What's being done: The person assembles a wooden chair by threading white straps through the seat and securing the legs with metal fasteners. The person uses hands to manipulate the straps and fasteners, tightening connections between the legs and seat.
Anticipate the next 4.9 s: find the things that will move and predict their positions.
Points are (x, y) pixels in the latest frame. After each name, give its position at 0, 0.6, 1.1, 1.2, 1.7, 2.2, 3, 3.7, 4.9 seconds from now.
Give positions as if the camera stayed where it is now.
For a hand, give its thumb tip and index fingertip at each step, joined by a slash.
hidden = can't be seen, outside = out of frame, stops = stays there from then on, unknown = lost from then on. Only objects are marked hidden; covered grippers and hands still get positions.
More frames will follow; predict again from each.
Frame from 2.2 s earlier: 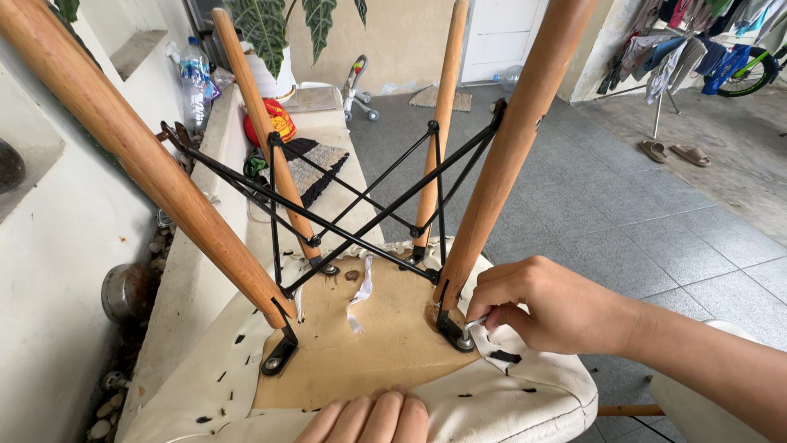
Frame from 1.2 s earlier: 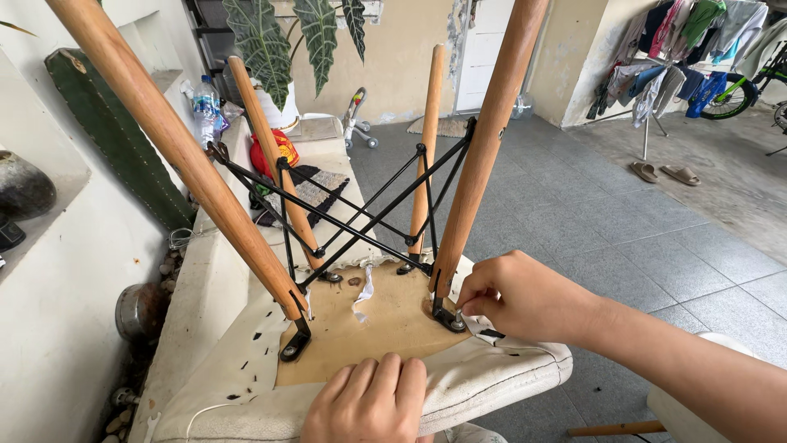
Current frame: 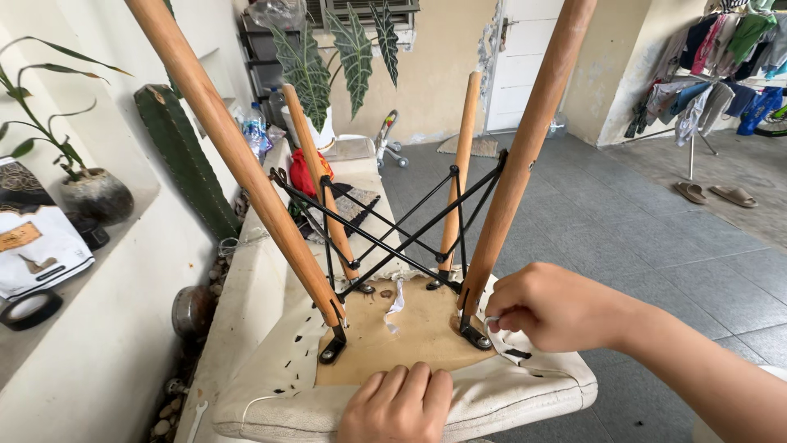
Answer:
white chair with wooden legs: (400, 326) (397, 368) (404, 394) (409, 389) (389, 382) (367, 377) (370, 363) (361, 353) (369, 359)
metal hex key: (489, 322) (541, 239) (606, 333) (599, 337) hidden hidden (459, 353) (308, 392) (310, 390)
left hand: (436, 387)/(427, 388) (359, 371)/(288, 327) (203, 346)/(260, 298) (221, 361)/(270, 310) (279, 348)/(264, 349) (288, 400)/(270, 405) outside outside outside
right hand: (506, 325)/(495, 325) (458, 257)/(500, 244) (517, 317)/(566, 320) (514, 317)/(562, 322) (461, 375)/(490, 352) (418, 416)/(442, 406) (469, 369)/(483, 368) (318, 428)/(322, 403) (325, 431)/(319, 413)

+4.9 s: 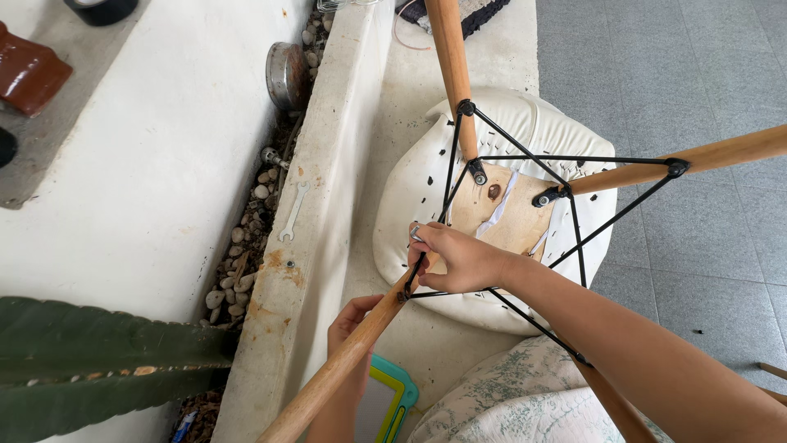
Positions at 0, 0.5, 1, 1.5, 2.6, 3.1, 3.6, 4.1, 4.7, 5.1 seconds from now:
metal hex key: (416, 233) (421, 225) (431, 232) (443, 234) (502, 259) (615, 288) hidden hidden (619, 356) (579, 337)
metal bolt: hidden (343, 275) (316, 263) (288, 250) (280, 249) stops
left hand: (382, 312)/(385, 297) (339, 296)/(331, 287) (278, 260)/(271, 256) (285, 273)/(275, 266) (402, 327)/(386, 304) (481, 320)/(482, 316) (554, 343)/(551, 328) (591, 362)/(590, 351) (597, 363)/(588, 353) (592, 354)/(577, 342)
right hand: (421, 279)/(420, 260) (421, 272)/(427, 247) (427, 278)/(438, 255) (440, 274)/(456, 257) (485, 285)/(509, 286) (611, 295)/(587, 293) (622, 334)/(605, 330) (598, 353)/(592, 346) (612, 342)/(602, 334) (571, 318)/(562, 310)

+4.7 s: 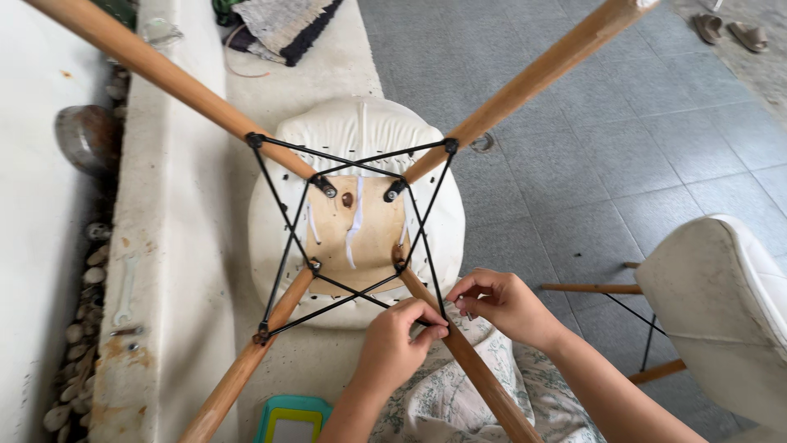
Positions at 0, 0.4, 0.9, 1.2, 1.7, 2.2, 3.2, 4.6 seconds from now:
metal hex key: (469, 314) (429, 311) (289, 304) (285, 308) (336, 282) (378, 315) (439, 364) (449, 366)
small silver wrench: (125, 292) (125, 292) (125, 292) (108, 311) (220, 204) (413, 327) (417, 329) (428, 324)
left hand: (446, 330)/(438, 324) (436, 324)/(423, 318) (155, 259)/(98, 260) (142, 270)/(118, 270) (217, 217)/(208, 205) (433, 332)/(435, 327) (439, 335)/(436, 330) (440, 331)/(443, 321)
right hand: (461, 303)/(451, 300) (418, 296)/(410, 291) (280, 288)/(285, 282) (276, 296)/(284, 290) (326, 262)/(332, 257) (451, 341)/(443, 336) (451, 349)/(441, 337) (453, 343)/(446, 333)

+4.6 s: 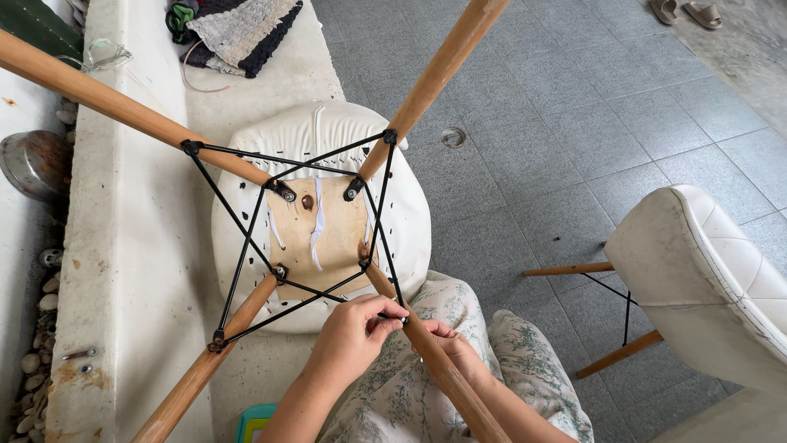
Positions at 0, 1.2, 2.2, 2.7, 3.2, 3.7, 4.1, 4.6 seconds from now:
small silver wrench: (389, 317) hidden hidden (417, 290) (419, 311) (411, 306) (417, 300) (408, 296)
left hand: (400, 323)/(403, 313) (407, 331)/(418, 355) (419, 322)/(422, 340) (415, 319)/(427, 341) (415, 325)/(424, 335) (385, 310)/(421, 332) (393, 311)/(421, 329) (394, 311)/(419, 328)
right hand: (425, 335)/(417, 325) (438, 324)/(424, 342) (420, 319)/(408, 337) (426, 282)/(420, 291) (415, 320)/(401, 306) (414, 308)/(403, 302) (406, 312)/(413, 318) (402, 302)/(405, 322)

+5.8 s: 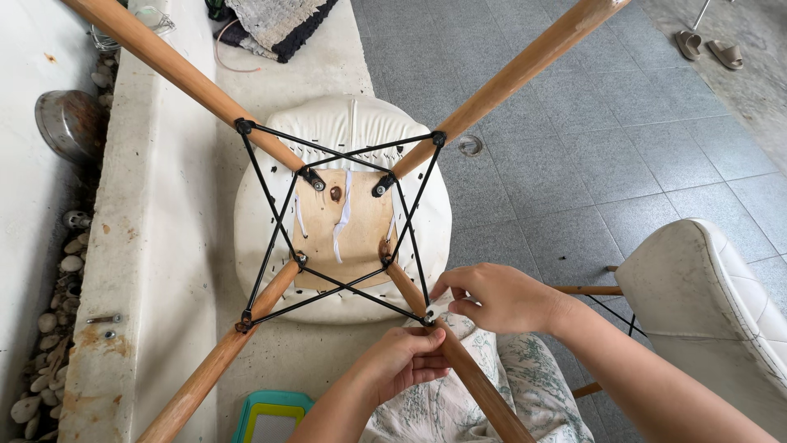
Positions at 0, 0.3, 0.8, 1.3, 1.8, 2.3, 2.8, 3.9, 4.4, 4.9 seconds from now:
small silver wrench: (448, 305) (444, 284) (440, 287) (443, 291) (442, 288) (443, 290) (445, 294) (438, 299) (443, 306) (438, 309)
right hand: (451, 305)/(437, 296) (434, 278)/(441, 271) (432, 282)/(448, 265) (436, 282)/(451, 267) (430, 305)/(444, 266) (427, 312)/(442, 278) (431, 300)/(435, 293) (444, 293)/(453, 293) (452, 298)/(448, 306) (447, 308)/(447, 303)

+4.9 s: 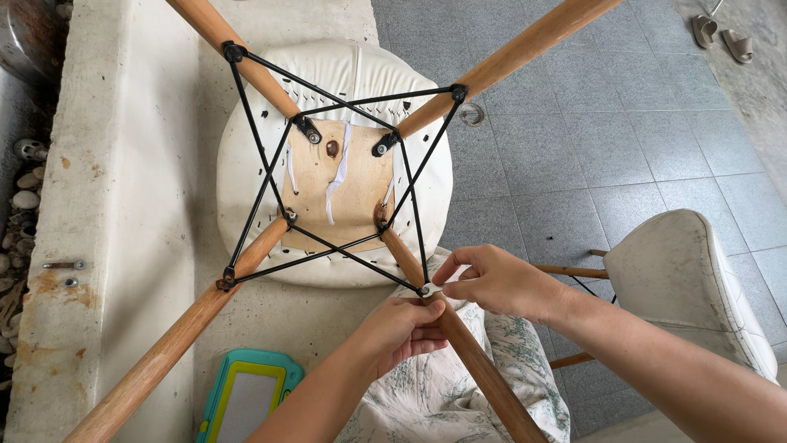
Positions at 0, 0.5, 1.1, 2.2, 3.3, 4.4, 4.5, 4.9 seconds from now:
left hand: (440, 302)/(448, 312) (440, 304)/(447, 313) (444, 305)/(448, 319) (443, 307)/(446, 322) (433, 318)/(443, 313) (438, 328)/(449, 318) (439, 328)/(452, 318) (437, 321)/(446, 325)
right hand: (448, 289)/(447, 283) (436, 284)/(438, 279) (435, 283)/(446, 271) (456, 287)/(454, 280) (463, 323)/(439, 309) (474, 290)/(464, 290) (482, 279)/(469, 275) (468, 256)/(451, 256)

